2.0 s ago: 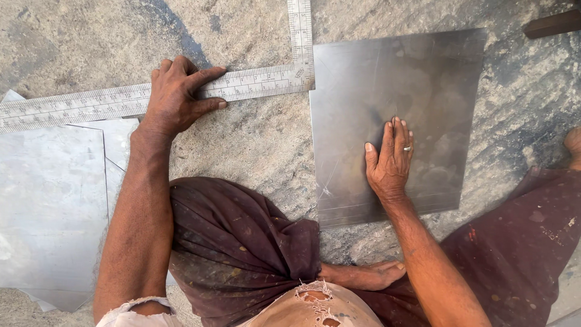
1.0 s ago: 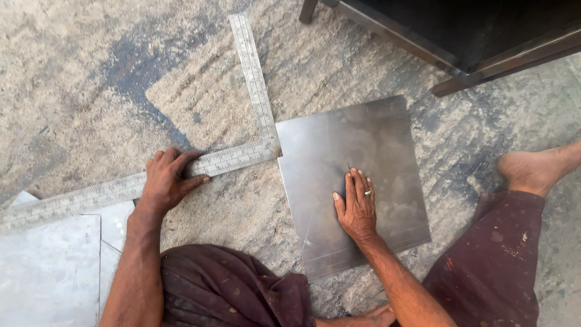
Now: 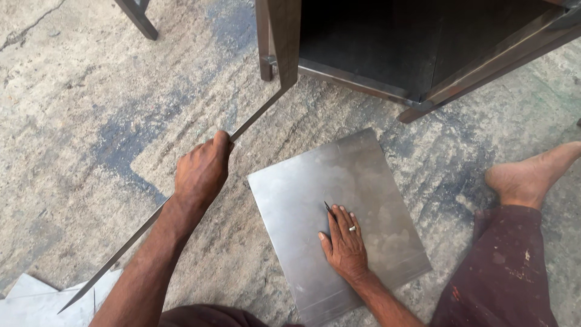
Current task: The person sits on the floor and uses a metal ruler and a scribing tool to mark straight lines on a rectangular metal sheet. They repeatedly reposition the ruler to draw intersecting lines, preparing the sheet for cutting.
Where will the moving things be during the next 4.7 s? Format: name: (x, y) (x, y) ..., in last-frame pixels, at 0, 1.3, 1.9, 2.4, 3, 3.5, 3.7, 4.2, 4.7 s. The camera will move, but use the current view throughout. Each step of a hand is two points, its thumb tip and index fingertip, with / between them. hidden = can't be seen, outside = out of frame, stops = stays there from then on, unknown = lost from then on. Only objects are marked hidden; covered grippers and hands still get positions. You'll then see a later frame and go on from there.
L-shaped steel ruler: (200, 169) (242, 131) (240, 133) (237, 138) (232, 129) stops
small black scribing blade: (330, 210) (327, 214) (327, 215) (324, 216) stops
left hand: (231, 148)/(221, 150) (270, 121)/(264, 120) (269, 125)/(262, 124) (265, 127)/(257, 127) (262, 125)/(253, 125) stops
right hand: (321, 234)/(331, 210) (319, 236)/(329, 214) (318, 237)/(329, 215) (317, 237)/(327, 215) stops

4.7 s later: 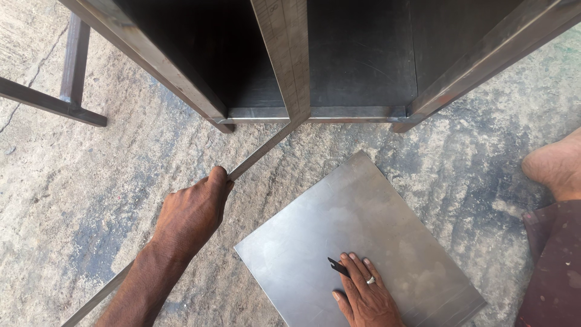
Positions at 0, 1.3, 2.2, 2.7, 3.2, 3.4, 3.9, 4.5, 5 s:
L-shaped steel ruler: (194, 207) outside outside outside outside stops
small black scribing blade: (338, 266) (352, 302) (301, 287) (292, 287) (277, 288) (280, 308) (284, 320) (293, 313) outside
left hand: (228, 190)/(220, 191) outside/(196, 304) outside/(196, 298) stops
right hand: (337, 297)/(342, 266) (358, 310)/(359, 299) (312, 305)/(302, 277) (306, 304)/(294, 277) (291, 306)/(280, 281) (293, 323)/(280, 298) outside/(284, 303) outside/(296, 304) outside

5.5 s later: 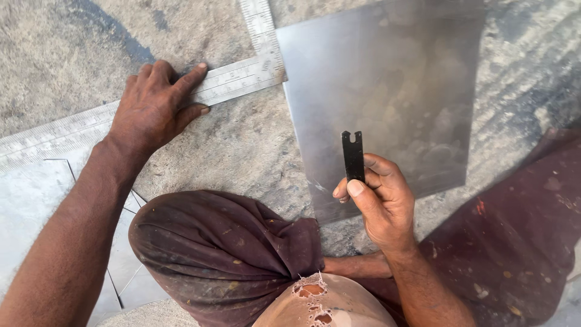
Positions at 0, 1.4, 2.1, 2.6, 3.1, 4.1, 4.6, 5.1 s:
small black scribing blade: (353, 159) outside outside outside (466, 235) (453, 259) (451, 259) (470, 301)
left hand: (202, 116)/(200, 72) outside outside outside (464, 233)/(473, 234) (450, 264)/(449, 257) (447, 266)/(445, 255) (467, 307)/(465, 298)
right hand: (356, 187)/(355, 158) outside outside outside outside outside outside outside

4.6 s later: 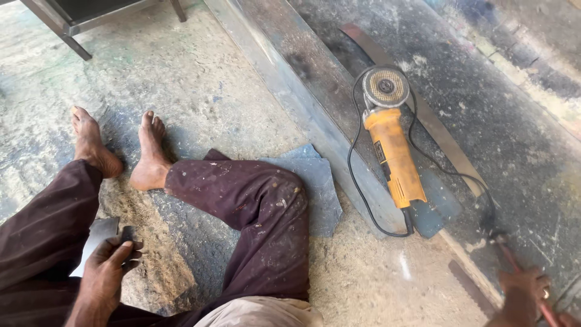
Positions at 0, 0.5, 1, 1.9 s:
small black scribing blade: (127, 239) (156, 228) (302, 217) (215, 219)
red-handled hammer: (523, 279) outside (408, 313) (404, 196)
left hand: (129, 245)/(131, 241) (157, 233)/(161, 228) (296, 223)/(301, 221) (211, 224)/(214, 224)
right hand: (149, 174)/(168, 116) (425, 267)/(451, 255) (410, 295)/(410, 293) (378, 184)/(399, 158)

